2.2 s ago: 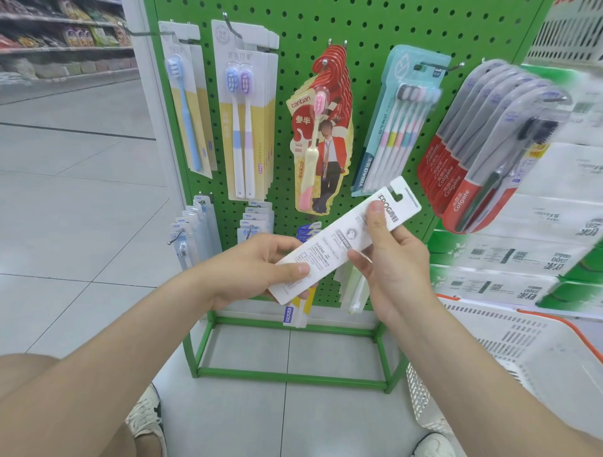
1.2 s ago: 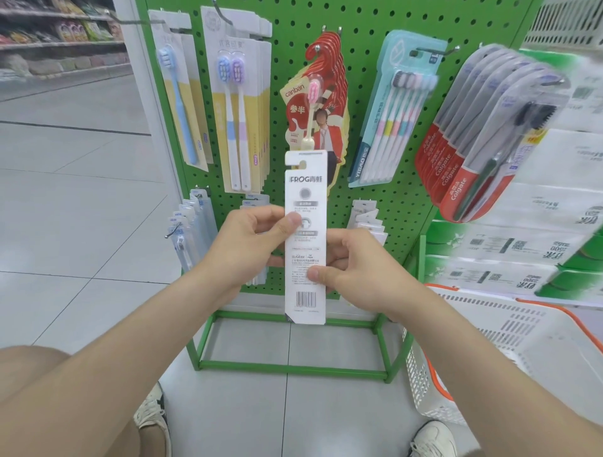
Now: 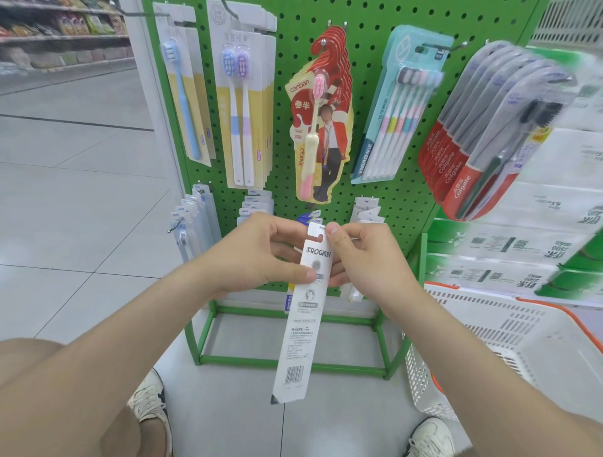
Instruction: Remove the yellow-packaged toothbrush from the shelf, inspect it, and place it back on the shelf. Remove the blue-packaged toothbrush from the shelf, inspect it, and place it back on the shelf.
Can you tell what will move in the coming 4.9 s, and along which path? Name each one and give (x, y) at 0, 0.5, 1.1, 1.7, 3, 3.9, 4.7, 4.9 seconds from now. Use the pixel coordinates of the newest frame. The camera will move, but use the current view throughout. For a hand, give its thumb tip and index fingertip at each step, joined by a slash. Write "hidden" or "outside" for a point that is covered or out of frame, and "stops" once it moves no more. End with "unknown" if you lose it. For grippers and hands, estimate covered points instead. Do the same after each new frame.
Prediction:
yellow and white toothbrush pack: (304, 311) (306, 295) (260, 256) (296, 234) (305, 219) hidden hidden hidden
left hand: (312, 281)/(327, 248) (316, 247)/(310, 225) (261, 214)/(267, 219) (277, 214)/(283, 214) (291, 208)/(294, 214) (236, 220)/(228, 217) (244, 228)/(221, 242) (238, 229)/(221, 248)
right hand: (329, 223)/(321, 246) (317, 243)/(313, 247) (323, 246)/(323, 230) (313, 227)/(321, 222) (309, 236)/(321, 226) (278, 227)/(272, 220) (266, 217)/(265, 216) (269, 220)/(267, 220)

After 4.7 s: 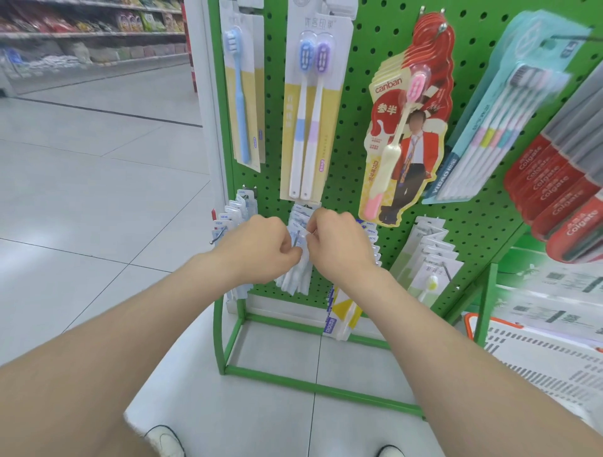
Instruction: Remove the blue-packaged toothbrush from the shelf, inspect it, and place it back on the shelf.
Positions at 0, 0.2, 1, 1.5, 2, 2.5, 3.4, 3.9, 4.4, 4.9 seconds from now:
pale blue twin toothbrush pack: (300, 254) (304, 269) (330, 294) (341, 301) (337, 305) (336, 328) (326, 297) (303, 266) (301, 289) (324, 323)
left hand: (294, 246)/(268, 261) (288, 247)/(268, 267) (317, 246)/(311, 268) (331, 261)/(352, 244) (350, 261)/(342, 233) (331, 245)/(343, 270) (334, 243)/(327, 274) (332, 267)/(346, 268) (314, 272)/(331, 294) (323, 280)/(339, 284)
right hand: (317, 234)/(316, 232) (322, 239)/(319, 237) (353, 228)/(341, 230) (343, 233)/(345, 229) (354, 240)/(344, 238) (339, 248)/(333, 247) (333, 256)/(326, 282) (330, 255)/(333, 284) (351, 239)/(340, 264) (357, 235)/(325, 255)

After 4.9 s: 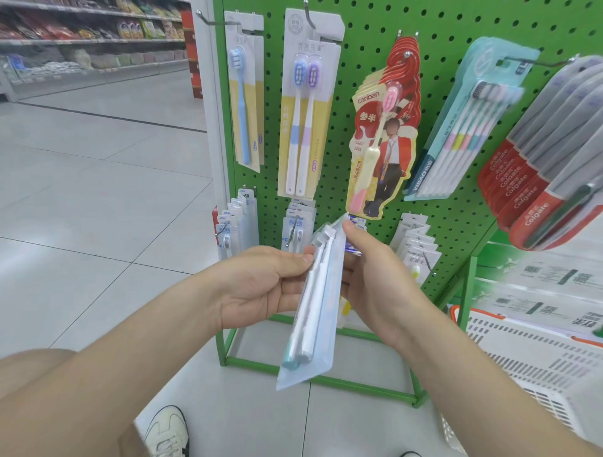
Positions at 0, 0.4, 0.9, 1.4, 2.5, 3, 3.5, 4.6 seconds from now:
pale blue twin toothbrush pack: (316, 300) (311, 293) (308, 289) (289, 277) (352, 243) (332, 256) (315, 267) (283, 254)
left hand: (314, 264)/(329, 268) (321, 241)/(339, 268) (316, 247)/(328, 263) (332, 259)/(313, 265) (313, 282)/(319, 238) (291, 288)/(298, 284) (290, 289)/(287, 269) (280, 230)/(283, 237)
right hand: (343, 225)/(316, 243) (327, 223)/(341, 212) (340, 229)/(340, 236) (353, 221)/(335, 256) (416, 218)/(397, 199) (346, 212)/(352, 210) (331, 220)/(325, 235) (311, 218)/(306, 206)

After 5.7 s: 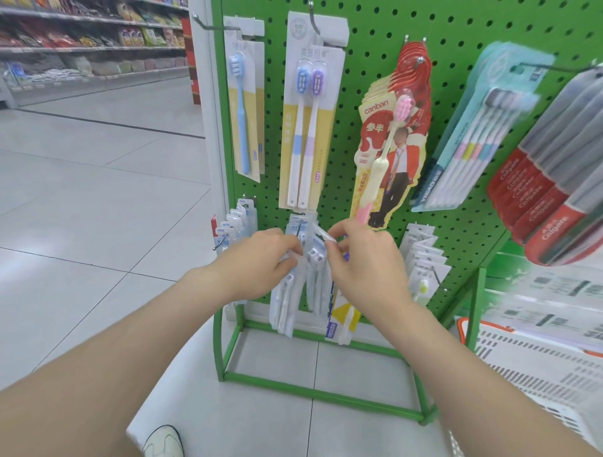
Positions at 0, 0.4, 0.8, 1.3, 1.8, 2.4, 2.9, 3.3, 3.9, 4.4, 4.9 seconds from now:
pale blue twin toothbrush pack: (286, 294) (302, 312) stops
pale blue twin toothbrush pack: (321, 269) (340, 311) (312, 314) (339, 313) (331, 267) (299, 226) (308, 220) (301, 231) (305, 281) (348, 235) (345, 239)
left hand: (296, 256)/(301, 252) (322, 241)/(314, 267) (314, 228)/(333, 237) (315, 245)/(329, 252) (311, 209)/(314, 220) (233, 196)/(254, 199) (276, 204)/(261, 195) (255, 198)/(264, 186) (323, 242)/(323, 225) (315, 259)/(292, 216) (316, 256)/(307, 222)
right hand: (331, 237)/(332, 237) (372, 234)/(370, 228) (348, 271)/(341, 268) (356, 251)/(337, 258) (345, 245)/(331, 269) (342, 260)/(344, 236) (361, 245)/(359, 232) (370, 242)/(351, 275) (365, 241)/(365, 241) (412, 235)/(393, 231) (400, 226)/(388, 228)

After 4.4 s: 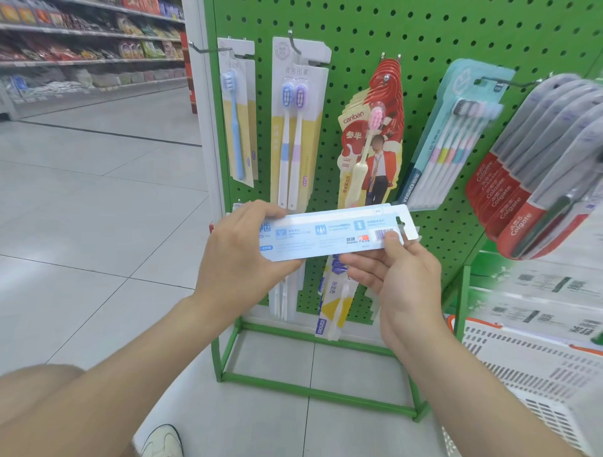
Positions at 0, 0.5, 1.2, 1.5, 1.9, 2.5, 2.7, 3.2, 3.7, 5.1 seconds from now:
pale blue twin toothbrush pack: (285, 292) (285, 292) (285, 292) (285, 292) (285, 292) (279, 280) (278, 282) (266, 276) (270, 273) (285, 294)
pale blue twin toothbrush pack: (332, 234) (328, 236) (323, 261) (316, 272) (322, 299) (317, 293) (310, 290) (300, 256) hidden hidden
left hand: (302, 256)/(280, 217) (302, 253)/(295, 223) (312, 261)/(321, 255) (308, 259)/(314, 255) (296, 246)/(301, 241) (277, 246)/(286, 252) (274, 246)/(284, 252) (274, 243)/(283, 242) (275, 247)/(290, 246) (315, 240)/(321, 259)
right hand: (389, 232)/(373, 229) (377, 224)/(367, 226) (351, 236)/(341, 236) (346, 234)/(346, 220) (349, 246)/(335, 230) (322, 252)/(308, 238) (313, 253)/(300, 241) (308, 247)/(295, 241) (298, 223)/(296, 225) (356, 227)/(348, 227)

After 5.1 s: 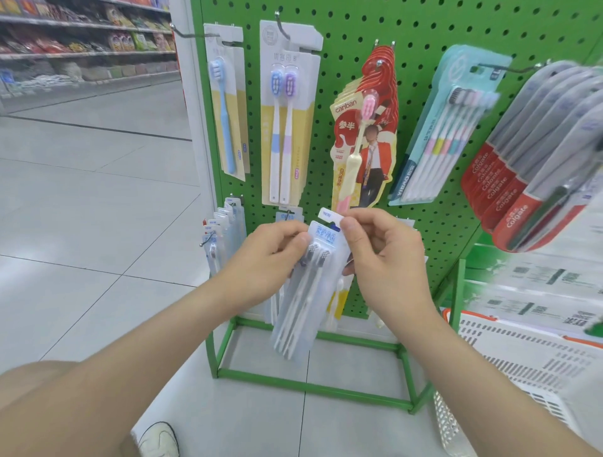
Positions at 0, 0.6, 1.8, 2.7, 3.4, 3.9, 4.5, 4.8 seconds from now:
pale blue twin toothbrush pack: (309, 285) (321, 297) (306, 260) (291, 230) (302, 220) (286, 220) (296, 280) (301, 267)
left hand: (307, 234)/(313, 254) (294, 229)/(307, 236) (267, 249)/(269, 260) (229, 231)/(249, 225) (244, 217)/(254, 218) (265, 192)/(272, 203) (314, 221)/(330, 216) (310, 234)/(325, 206)
right hand: (349, 221)/(341, 220) (337, 229)/(321, 233) (318, 245)/(308, 249) (312, 244)/(331, 201) (341, 215)/(347, 213) (337, 242)/(346, 226) (314, 231)/(311, 222) (315, 241)/(314, 221)

